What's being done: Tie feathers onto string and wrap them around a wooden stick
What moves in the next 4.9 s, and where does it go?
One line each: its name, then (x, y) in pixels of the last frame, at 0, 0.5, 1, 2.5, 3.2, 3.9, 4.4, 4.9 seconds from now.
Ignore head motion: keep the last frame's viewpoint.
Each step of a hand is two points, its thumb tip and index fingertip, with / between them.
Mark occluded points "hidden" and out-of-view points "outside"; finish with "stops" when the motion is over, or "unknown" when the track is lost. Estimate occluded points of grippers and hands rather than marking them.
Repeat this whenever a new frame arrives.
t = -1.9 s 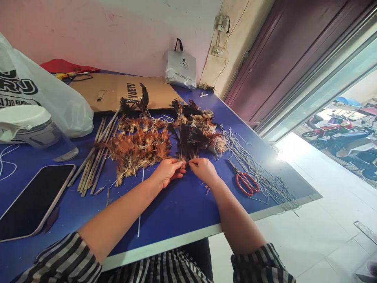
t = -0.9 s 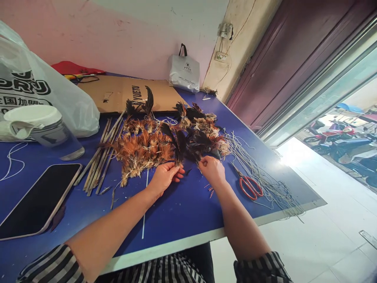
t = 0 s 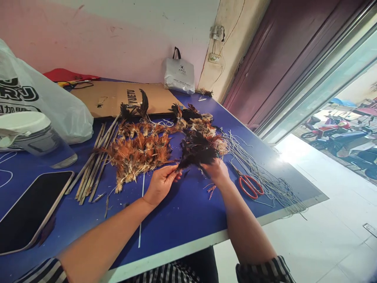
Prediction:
bunch of black feathers: (193, 159) (182, 148) (188, 158) (170, 141) (187, 142) (184, 148) stops
left hand: (180, 172)/(183, 173) (185, 174)/(185, 178) (184, 176)/(186, 179) (178, 168)/(179, 167) (189, 163)/(192, 161) (186, 169)/(187, 168) (185, 174)/(185, 173) (185, 173)/(185, 173)

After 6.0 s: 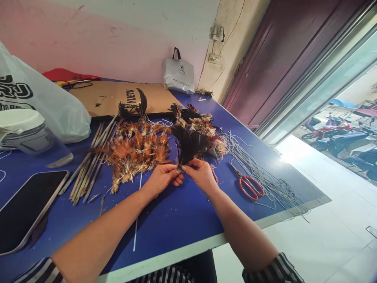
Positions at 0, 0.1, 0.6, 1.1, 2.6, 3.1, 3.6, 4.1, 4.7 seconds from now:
bunch of black feathers: (185, 146) (186, 147) (169, 144) (168, 142) (172, 129) (176, 142) (176, 140) (176, 139) (179, 143)
left hand: (184, 170)/(185, 175) (185, 171)/(185, 176) (180, 167)/(183, 167) (179, 167)/(181, 168) (178, 161)/(180, 163) (176, 170)/(179, 171) (176, 170)/(177, 170) (175, 168)/(176, 170) (179, 171)/(177, 173)
right hand: (183, 167)/(184, 168) (183, 168)/(184, 168) (179, 175)/(183, 153) (196, 165)/(195, 158) (188, 175)/(186, 177) (183, 170)/(181, 171) (178, 175)/(176, 169) (180, 173)/(182, 176) (181, 174)/(179, 176)

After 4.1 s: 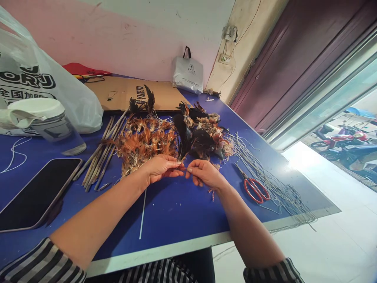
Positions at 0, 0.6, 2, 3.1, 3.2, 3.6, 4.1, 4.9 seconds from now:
bunch of black feathers: (184, 136) (187, 140) (196, 146) (207, 145) (186, 132) (199, 143) (198, 141) (205, 149)
left hand: (182, 165)/(183, 166) (186, 168)/(184, 169) (188, 171)/(183, 175) (191, 165)/(191, 170) (187, 157)/(188, 160) (194, 170)/(195, 172) (186, 167)/(189, 164) (193, 176)/(194, 176)
right hand: (187, 169)/(188, 172) (187, 171)/(186, 173) (189, 171)/(187, 172) (198, 169)/(198, 173) (194, 167)/(195, 170) (191, 168)/(187, 160) (192, 164)/(189, 167) (189, 172)/(184, 168)

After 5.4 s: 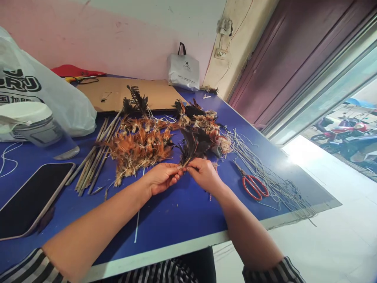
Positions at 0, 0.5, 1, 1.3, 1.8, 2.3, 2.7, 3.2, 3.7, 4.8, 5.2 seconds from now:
bunch of black feathers: (193, 146) (181, 156) (176, 167) (175, 166) (175, 166) (171, 165) stops
left hand: (183, 170)/(185, 170) (175, 180)/(172, 182) (168, 190)/(165, 196) (169, 190)/(170, 193) (174, 188)/(171, 190) (173, 190)/(173, 192) (173, 188)/(172, 192) (171, 190)/(171, 190) (168, 191)/(170, 196) (161, 187)/(161, 192) (156, 186)/(155, 190)
right hand: (188, 168)/(184, 172) (178, 181)/(175, 188) (172, 188)/(170, 194) (174, 189)/(172, 195) (177, 188)/(177, 192) (173, 185)/(174, 188) (175, 190)/(172, 186) (174, 192)/(173, 194) (174, 186)/(171, 190) (178, 186)/(176, 189) (179, 183)/(177, 186)

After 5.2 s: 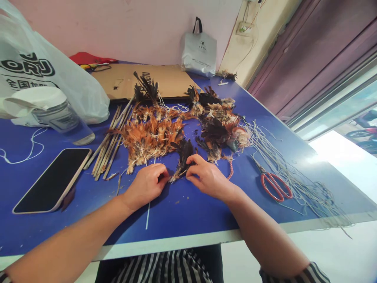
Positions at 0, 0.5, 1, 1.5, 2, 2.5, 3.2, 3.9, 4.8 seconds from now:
bunch of black feathers: (183, 156) (185, 157) (183, 156) (186, 154) (185, 158) (182, 158) (177, 155) (181, 152) (178, 134)
left hand: (167, 177)/(166, 181) (168, 177)/(167, 181) (169, 173)/(168, 177) (176, 174)/(171, 174) (179, 177)/(174, 177) (181, 172)/(177, 174) (180, 166)/(173, 171) (166, 166)/(165, 169) (173, 159)/(168, 163)
right hand: (190, 176)/(188, 179) (184, 182)/(186, 183) (184, 183)/(186, 181) (184, 177)/(183, 179) (184, 183)/(188, 185) (186, 179)/(189, 184) (181, 170)/(183, 177) (181, 174)/(179, 180) (227, 146)/(217, 154)

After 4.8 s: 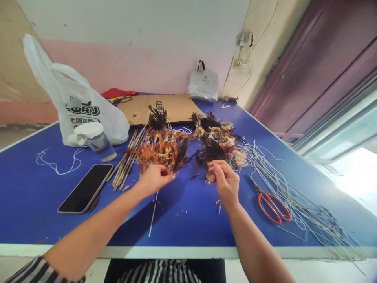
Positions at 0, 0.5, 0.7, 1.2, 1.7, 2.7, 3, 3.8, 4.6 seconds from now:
bunch of black feathers: (180, 155) (138, 112) (147, 112) (156, 120) stops
bunch of dark brown feathers: hidden hidden hidden hidden hidden (207, 163) (202, 169) (189, 173) (188, 167)
left hand: (174, 175)/(171, 178) (144, 126)/(142, 129) (153, 125)/(151, 128) (177, 128)/(174, 129) (187, 148)/(183, 151) (191, 207)/(191, 211) (194, 199)/(194, 201) (192, 185)/(193, 187) (189, 187)/(189, 191)
right hand: (216, 166)/(209, 173) (212, 166)/(209, 176) (209, 168)/(207, 178) (203, 169)/(201, 176) (216, 164)/(215, 164) (209, 177)/(216, 177) (212, 183)/(213, 185) (197, 179)/(198, 185) (189, 177)/(191, 178)

